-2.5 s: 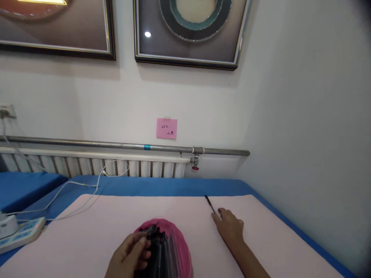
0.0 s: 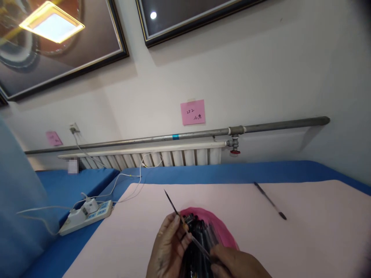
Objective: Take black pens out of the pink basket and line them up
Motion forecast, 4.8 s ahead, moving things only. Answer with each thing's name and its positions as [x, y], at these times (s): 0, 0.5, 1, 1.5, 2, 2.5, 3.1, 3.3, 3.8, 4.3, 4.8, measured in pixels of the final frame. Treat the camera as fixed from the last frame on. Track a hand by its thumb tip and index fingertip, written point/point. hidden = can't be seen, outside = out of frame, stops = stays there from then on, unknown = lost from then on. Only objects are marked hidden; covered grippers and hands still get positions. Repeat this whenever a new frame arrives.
black pen with clear barrel: [194, 240] [194, 240] [196, 232] [202, 226] [178, 222] [180, 224] [176, 225] [175, 225] [173, 225] [180, 225] [184, 222]
left hand: [180, 216]/[177, 215] [181, 216]/[177, 216] [190, 219]/[187, 219] [205, 233]/[207, 232] [173, 211]/[175, 209] [175, 212]/[177, 211] [173, 212]/[176, 212] [171, 211]/[175, 212] [169, 212]/[173, 212] [175, 213]/[177, 212] [177, 214]/[177, 211]

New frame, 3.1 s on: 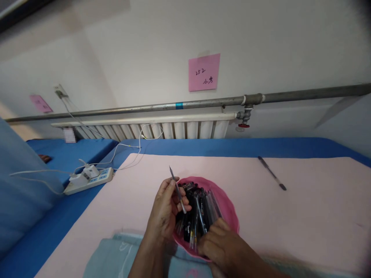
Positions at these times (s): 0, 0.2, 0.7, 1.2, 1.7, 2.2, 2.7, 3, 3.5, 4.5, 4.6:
black pen with clear barrel: [178, 192] [177, 191] [175, 191] [182, 191] [186, 189] [188, 189] [191, 191] [191, 190] [189, 191] [211, 207] [211, 206]
left hand: [175, 180]/[178, 180] [173, 179]/[177, 180] [171, 179]/[175, 179] [177, 181]/[179, 180] [179, 181]/[179, 179] [183, 182]/[182, 180] [195, 188]/[190, 185] [194, 187]/[189, 185] [193, 186]/[189, 186] [215, 203]/[209, 198] [216, 203]/[209, 198]
right hand: [212, 259]/[205, 262] [203, 249]/[196, 249] [187, 238]/[187, 241] [211, 220]/[211, 212] [206, 212]/[209, 209] [207, 209]/[212, 210] [209, 213]/[212, 217] [208, 205]/[207, 206] [208, 211]/[207, 215] [226, 234]/[228, 235] [227, 235]/[230, 239]

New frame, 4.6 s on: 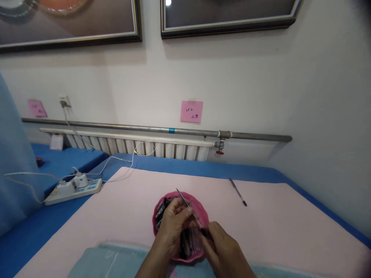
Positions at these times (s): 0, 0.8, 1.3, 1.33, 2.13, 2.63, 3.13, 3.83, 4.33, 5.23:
black pen with clear barrel: [191, 211] [196, 206] [207, 200] [207, 200] [188, 221] [189, 220] [191, 220] [219, 224] [225, 227] [210, 256]
left hand: [194, 206]/[189, 204] [184, 206]/[185, 204] [181, 253]/[192, 258] [181, 253]/[193, 259] [174, 198]/[173, 194] [177, 201]/[176, 198] [190, 211]/[188, 208] [166, 231]/[170, 228] [169, 235]/[176, 231] [188, 232]/[186, 224]
right hand: [201, 235]/[203, 238] [202, 224]/[200, 229] [208, 213]/[206, 213] [209, 213]/[206, 213] unknown

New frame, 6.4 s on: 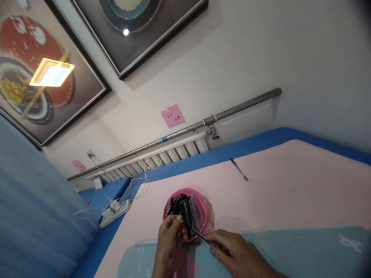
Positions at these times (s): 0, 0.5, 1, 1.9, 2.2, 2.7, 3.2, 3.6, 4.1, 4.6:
black pen with clear barrel: [200, 235] [201, 236] [201, 233] [201, 235] [201, 235] [201, 236] [203, 219] [202, 216] [201, 219] [201, 219]
left hand: [182, 214]/[181, 223] [183, 216]/[182, 224] [183, 215]/[184, 217] [184, 217]/[184, 222] [184, 215]/[184, 224] [185, 217]/[182, 226] [179, 197]/[183, 195] [184, 192]/[182, 190] [179, 194]/[179, 198] [182, 200]/[180, 200]
right hand: [213, 247]/[205, 247] [212, 245]/[206, 248] [213, 245]/[206, 246] [212, 246]/[205, 247] [213, 246]/[206, 247] [214, 247]/[208, 248] [213, 233]/[212, 240] [214, 231]/[214, 237] [213, 232]/[214, 240] [214, 234]/[213, 241]

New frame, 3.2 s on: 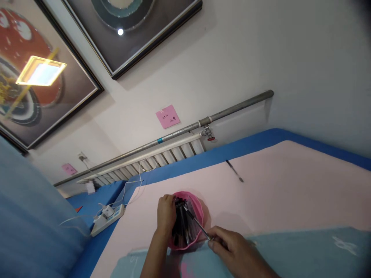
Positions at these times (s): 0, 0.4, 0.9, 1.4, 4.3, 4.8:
black pen with clear barrel: [198, 223] [198, 221] [198, 224] [197, 224] [231, 172] [231, 172]
left hand: [174, 201]/[178, 198] [180, 195]/[177, 193] [174, 198]/[174, 202] [177, 204]/[175, 204] unknown
right hand: [209, 239]/[208, 246] [210, 236]/[210, 243] [208, 238]/[210, 246] [210, 239]/[209, 247] [289, 241]/[305, 258] [228, 222]/[231, 229]

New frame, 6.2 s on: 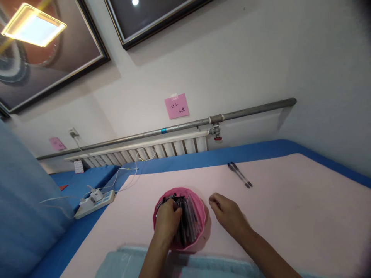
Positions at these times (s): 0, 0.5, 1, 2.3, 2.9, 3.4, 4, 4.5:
thin black pen refill: hidden [173, 199] [168, 197] [161, 197] [161, 197] [161, 198] [162, 198] [165, 195]
clear pen barrel: hidden hidden [188, 211] [183, 218] [183, 219] [184, 219] [182, 222] [184, 217]
left hand: [177, 208]/[178, 210] [175, 200]/[172, 205] [170, 193]/[168, 197] [161, 192]/[159, 194] [161, 192]/[159, 194] [161, 193]/[160, 195] [162, 194]/[161, 195] [170, 196]/[171, 198]
right hand: [212, 200]/[210, 206] [209, 200]/[207, 205] [193, 223]/[189, 225] [195, 229]/[191, 236] [196, 229]/[193, 236] [195, 227]/[190, 231] [194, 234]/[190, 239] [194, 228]/[191, 233]

